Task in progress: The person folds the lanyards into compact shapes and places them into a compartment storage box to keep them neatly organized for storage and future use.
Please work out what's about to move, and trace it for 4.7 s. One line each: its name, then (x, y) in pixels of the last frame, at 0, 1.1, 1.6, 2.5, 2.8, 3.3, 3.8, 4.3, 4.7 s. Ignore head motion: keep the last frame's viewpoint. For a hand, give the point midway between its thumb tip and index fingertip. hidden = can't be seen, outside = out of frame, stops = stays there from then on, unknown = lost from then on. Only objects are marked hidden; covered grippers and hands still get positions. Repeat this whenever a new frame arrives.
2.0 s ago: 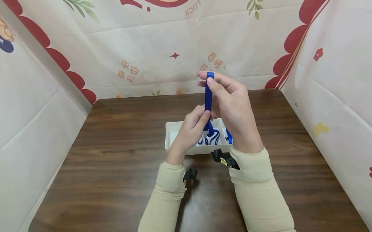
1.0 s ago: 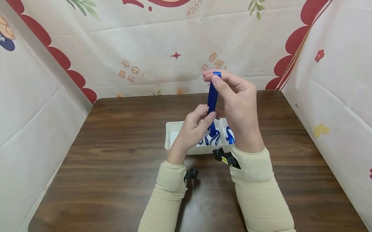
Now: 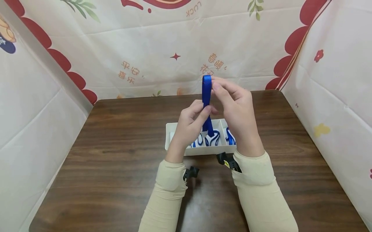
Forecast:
blue lanyard with white clip: (207, 103) (192, 103) (187, 101) (194, 103) (187, 103) (185, 103) (185, 104) stops
left hand: (218, 108) (201, 97) (192, 93) (200, 94) (194, 94) (190, 94) stops
right hand: (216, 83) (225, 113) (219, 126) (227, 112) (217, 127) (219, 119) (217, 115) (204, 128) (207, 133)

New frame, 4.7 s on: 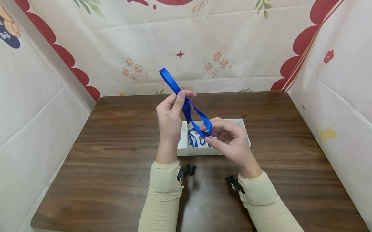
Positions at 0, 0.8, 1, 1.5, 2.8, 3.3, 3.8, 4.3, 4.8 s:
blue lanyard with white clip: (187, 104) (182, 104) (186, 103) (182, 101) (181, 104) (178, 105) (179, 105) (180, 105) (184, 100)
left hand: (193, 92) (189, 92) (193, 91) (189, 90) (186, 91) (185, 93) (187, 94) (188, 94) (195, 95)
right hand: (211, 134) (219, 121) (209, 114) (210, 121) (213, 133) (207, 133) (204, 133) (204, 130) (195, 129)

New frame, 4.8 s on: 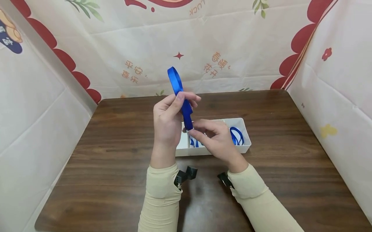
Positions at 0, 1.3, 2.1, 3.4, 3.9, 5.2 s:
blue lanyard with white clip: (183, 100) (181, 98) (182, 97) (210, 116) stops
left hand: (193, 94) (183, 73) (184, 75) (219, 112) (224, 117) (217, 113)
right hand: (194, 129) (203, 137) (201, 135) (219, 104) (218, 108) (221, 110)

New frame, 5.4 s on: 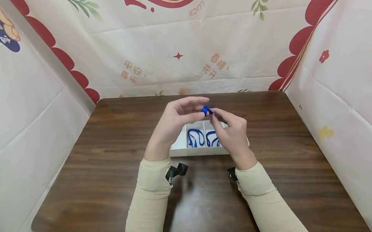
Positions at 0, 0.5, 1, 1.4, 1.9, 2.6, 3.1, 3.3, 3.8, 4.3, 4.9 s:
blue lanyard with white clip: (207, 111) (203, 111) (202, 111) (202, 109) (204, 105) (205, 106) (196, 109) (196, 110) (196, 111) (203, 110) (207, 113)
left hand: (212, 108) (208, 101) (206, 96) (205, 92) (204, 92) (206, 93) (199, 94) (199, 93) (199, 95) (207, 103) (209, 106)
right hand: (216, 113) (208, 117) (208, 120) (208, 117) (208, 116) (207, 117) (204, 120) (204, 122) (203, 125) (209, 119) (214, 113)

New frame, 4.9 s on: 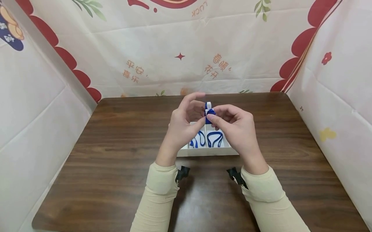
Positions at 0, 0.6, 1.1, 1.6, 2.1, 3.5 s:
blue lanyard with white clip: (209, 113) (213, 116) (211, 117) (212, 118) (211, 118) (179, 134)
left hand: (212, 106) (216, 110) (214, 111) (215, 112) (215, 112) (182, 134)
right hand: (216, 114) (218, 115) (217, 118) (217, 116) (215, 118) (186, 135)

